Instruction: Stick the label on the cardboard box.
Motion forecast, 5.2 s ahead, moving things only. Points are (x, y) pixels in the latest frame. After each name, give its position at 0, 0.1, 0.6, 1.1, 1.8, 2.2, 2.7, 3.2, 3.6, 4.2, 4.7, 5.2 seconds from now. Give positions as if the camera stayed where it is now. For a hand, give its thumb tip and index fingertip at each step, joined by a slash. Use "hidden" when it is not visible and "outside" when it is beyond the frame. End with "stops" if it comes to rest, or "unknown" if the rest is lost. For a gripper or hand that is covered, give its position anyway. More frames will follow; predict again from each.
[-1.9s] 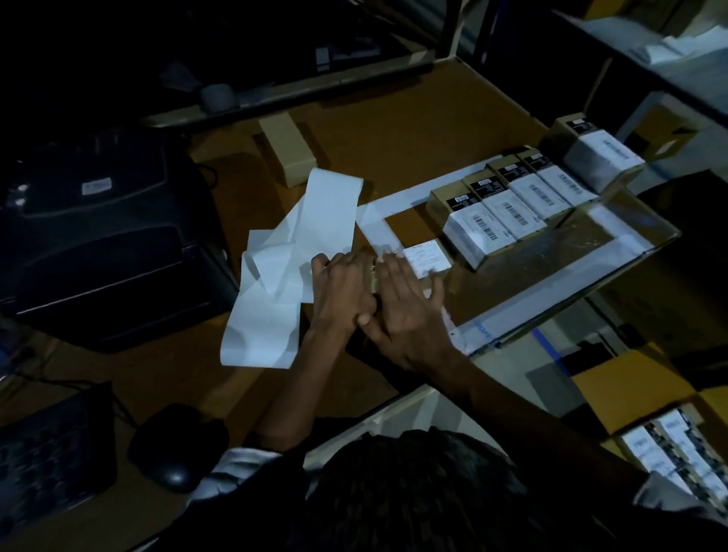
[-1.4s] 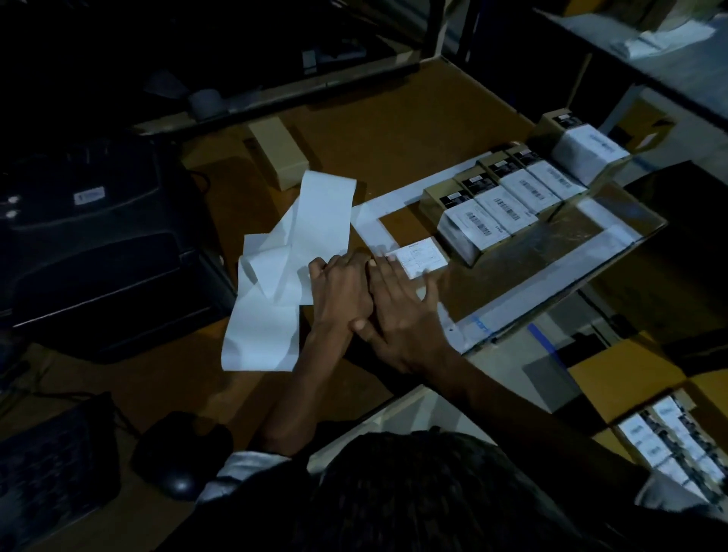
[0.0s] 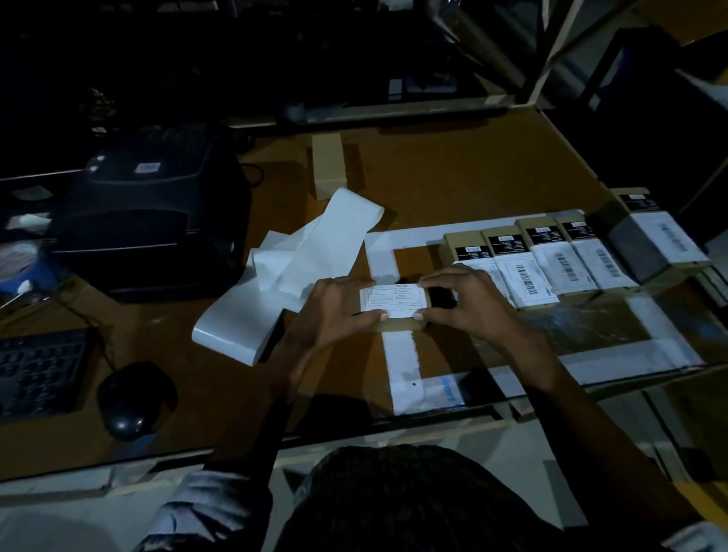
cardboard box with white barcode label: (378, 305) (379, 305) (373, 303) (378, 305) (376, 304) (378, 304) (377, 305) (385, 310) (385, 312) (382, 316) (380, 316) (384, 327)
left hand: (385, 315)/(376, 284) (382, 317)/(373, 284) (367, 321)/(362, 285) (370, 320)/(368, 278) (370, 319)/(361, 271) (369, 321)/(361, 273) (369, 325)/(360, 275) (370, 328)/(366, 281) (371, 340)/(380, 289) (388, 344)/(376, 290) (379, 349)/(370, 298) (373, 355)/(374, 302)
right hand: (419, 317)/(419, 282) (419, 316)/(419, 283) (376, 320)/(391, 288) (417, 319)/(412, 287) (387, 326)/(388, 262) (404, 327)/(410, 255) (394, 324)/(410, 257) (421, 338)/(430, 249) (419, 342)/(431, 278) (418, 339)/(424, 288) (396, 321)/(414, 285) (411, 359)/(417, 296)

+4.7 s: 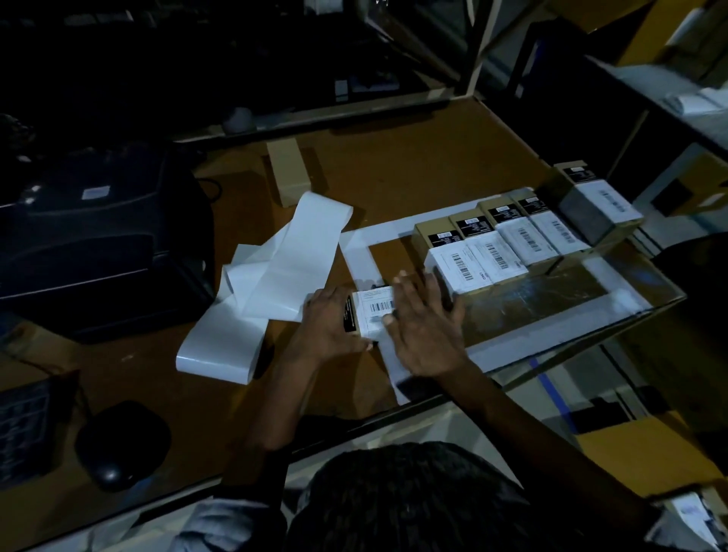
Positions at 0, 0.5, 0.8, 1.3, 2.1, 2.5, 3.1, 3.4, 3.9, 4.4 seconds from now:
cardboard box with white barcode label: (369, 312) (374, 322) (403, 298) (517, 210) (557, 208) stops
brown cardboard box with black sticker: (288, 171) (288, 171) (288, 171) (288, 171) (288, 171) (288, 171) (288, 171) (285, 167) (287, 162) (321, 204)
long white label backing strip: (265, 283) (265, 283) (265, 283) (265, 283) (265, 283) (265, 283) (263, 272) (261, 275) (253, 273) (253, 275)
left hand: (374, 344)/(356, 297) (368, 351)/(361, 299) (389, 319)/(391, 261) (467, 271)/(456, 224) (473, 282)/(468, 260) (402, 274)/(395, 264) (297, 278)/(288, 257) (289, 297)/(281, 274) (285, 291)/(284, 281) (291, 265)/(292, 262)
right hand: (387, 314)/(397, 277) (406, 348)/(401, 286) (431, 330)/(435, 274) (530, 251)/(562, 225) (563, 234)/(593, 230) (457, 258)/(464, 243) (307, 211)/(313, 197) (273, 195)/(297, 171) (275, 176)/(304, 160) (354, 198)/(347, 206)

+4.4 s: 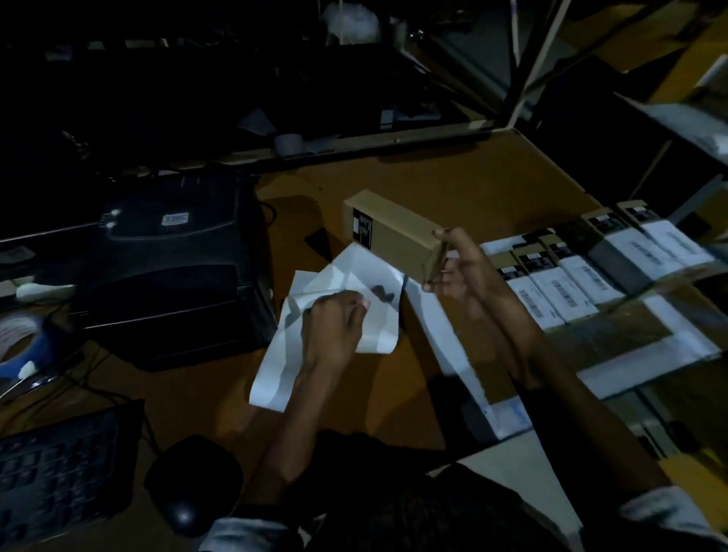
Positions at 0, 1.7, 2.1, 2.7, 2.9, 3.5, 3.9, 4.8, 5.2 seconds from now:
brown cardboard box with black sticker: (395, 237) (450, 359) (439, 365) stops
long white label backing strip: (328, 307) (356, 321) (348, 299) (354, 321) (362, 313) (382, 336) (378, 342) (378, 372) (367, 371)
white barcode shipping label: hidden hidden hidden hidden hidden (385, 195) (366, 222) (385, 255) (374, 251)
right hand: (435, 234)/(423, 241) (453, 299)/(454, 292) (382, 253)/(386, 258) (379, 292)/(371, 245) (386, 303)/(373, 265) (386, 237)/(382, 218) (385, 275)/(382, 255) (373, 278)/(366, 270) (356, 280)/(351, 268)

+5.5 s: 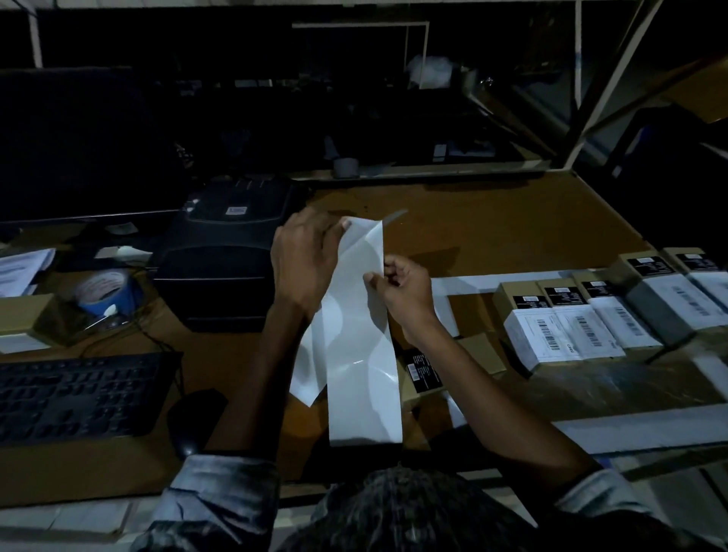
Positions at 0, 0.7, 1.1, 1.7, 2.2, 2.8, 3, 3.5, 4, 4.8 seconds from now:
long white label backing strip: (357, 338) (358, 327) (355, 314) (342, 318) stops
white barcode shipping label: (370, 224) (330, 213) (296, 190) (323, 219) (436, 249) (495, 283) (517, 329) (512, 345) (502, 344) (461, 363)
left hand: (339, 220)/(338, 230) (281, 185)/(282, 200) (250, 182)/(256, 196) (286, 218)/(289, 228) (410, 259)/(408, 258) (512, 333)/(498, 318) (501, 300)/(482, 290) (511, 295)/(510, 291) (508, 289)/(503, 286) (458, 317)/(448, 319)
right hand: (367, 273)/(367, 268) (384, 283)/(389, 283) (379, 273)/(381, 275) (375, 232)/(358, 251) (459, 231)/(428, 253) (518, 295)/(511, 295) (540, 330)/(531, 323) (536, 366)/(538, 355) (509, 370)/(504, 368) (472, 380)/(478, 388)

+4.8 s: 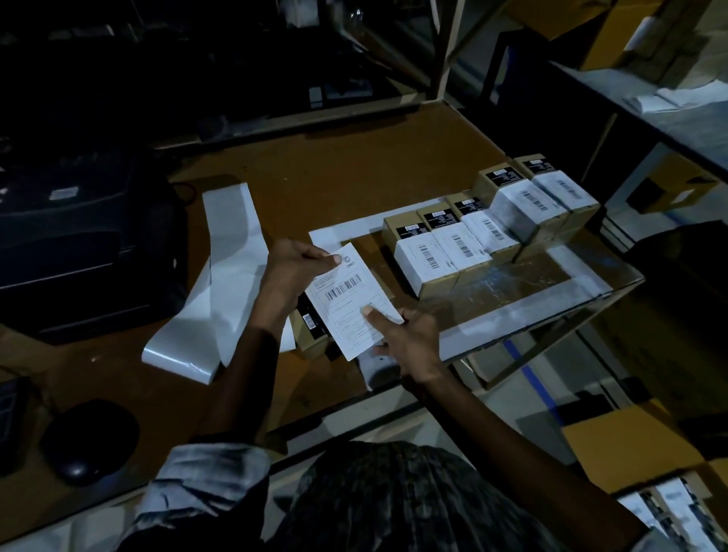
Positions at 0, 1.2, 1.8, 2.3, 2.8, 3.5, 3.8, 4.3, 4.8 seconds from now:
white barcode shipping label: (351, 300) (364, 302) (364, 304) (364, 305) (365, 305) (365, 304) (365, 306) (350, 300) (348, 299)
left hand: (340, 258)/(332, 263) (352, 266)/(344, 271) (352, 267)/(344, 270) (355, 270)/(344, 272) (361, 281)/(349, 277) (365, 280)/(344, 282) (367, 282)/(331, 252) (328, 298)/(307, 260) (332, 299)/(308, 266)
right hand: (363, 314)/(372, 320) (371, 314)/(379, 318) (370, 314)/(378, 322) (371, 314)/(378, 322) (370, 314)/(379, 322) (373, 313)/(386, 324) (381, 309)/(407, 293) (349, 313)/(354, 288) (344, 310)/(354, 280)

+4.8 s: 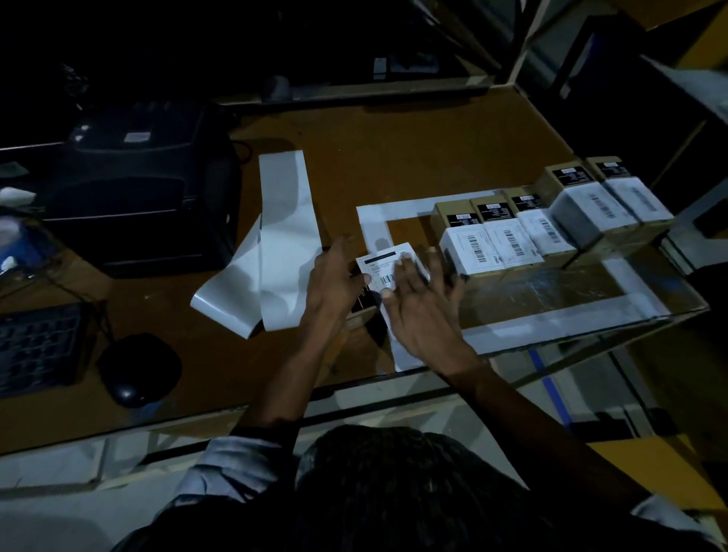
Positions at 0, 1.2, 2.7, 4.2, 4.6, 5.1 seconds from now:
brown cardboard box with black sticker: (371, 293) (371, 291) (382, 277) (368, 292) (381, 290) (375, 293)
white barcode shipping label: (390, 279) (393, 289) (398, 295) (393, 308) (405, 302) (395, 311)
left hand: (373, 277)/(354, 240) (353, 270)/(351, 272) (383, 268)/(378, 265) (355, 265)/(359, 274) stops
right hand: (386, 289)/(398, 262) (409, 268)/(412, 260) (402, 272)/(395, 255) (379, 267)/(366, 266) (415, 264)/(403, 261) (380, 268)/(367, 266)

